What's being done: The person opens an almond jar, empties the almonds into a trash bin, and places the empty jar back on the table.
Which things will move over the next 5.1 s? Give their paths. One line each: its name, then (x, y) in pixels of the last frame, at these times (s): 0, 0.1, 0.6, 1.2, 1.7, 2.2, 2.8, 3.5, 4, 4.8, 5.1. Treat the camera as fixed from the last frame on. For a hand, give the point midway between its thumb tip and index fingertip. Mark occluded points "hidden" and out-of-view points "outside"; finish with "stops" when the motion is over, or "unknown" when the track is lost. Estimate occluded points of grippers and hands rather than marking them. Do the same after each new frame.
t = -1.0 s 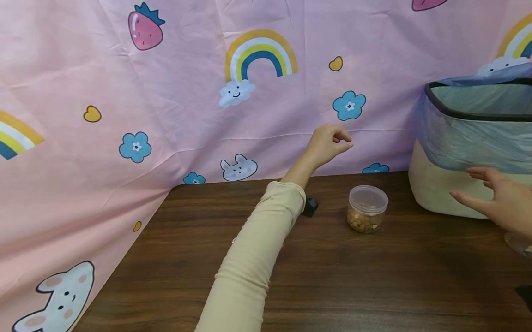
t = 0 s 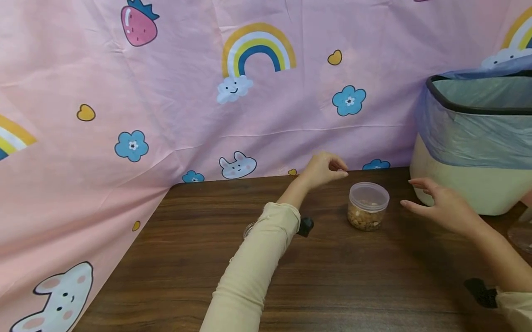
clear plastic jar of almonds: (367, 209) (367, 209) (367, 209) (365, 208) (364, 208) (363, 209) (362, 209) (362, 197) (353, 195) (355, 195) (358, 195)
translucent round screw lid: (369, 196) (369, 196) (369, 196) (368, 194) (368, 194) (365, 197) (362, 197) (351, 189) (343, 189) stops
left hand: (338, 172) (339, 176) (343, 190) (346, 194) (346, 197) (347, 197) (354, 197) (345, 193) (337, 191) stops
right hand: (397, 192) (392, 194) (377, 204) (370, 206) (368, 207) (365, 208) (362, 205) (351, 195) (343, 195) (344, 194) (347, 192)

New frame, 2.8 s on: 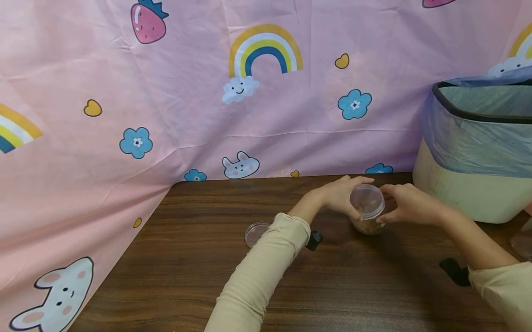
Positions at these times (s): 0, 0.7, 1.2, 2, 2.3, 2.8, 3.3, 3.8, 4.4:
clear plastic jar of almonds: (368, 213) (369, 201) (360, 199) (361, 198) (364, 197) (362, 196) stops
translucent round screw lid: (367, 200) (356, 193) (348, 192) (348, 192) (350, 194) (348, 193) (347, 192) (345, 191) (343, 192)
left hand: (359, 201) (349, 196) (342, 194) (341, 192) (344, 193) (341, 191) (339, 187) (337, 191) (332, 188)
right hand: (367, 209) (356, 199) (348, 198) (349, 197) (352, 196) (349, 197) stops

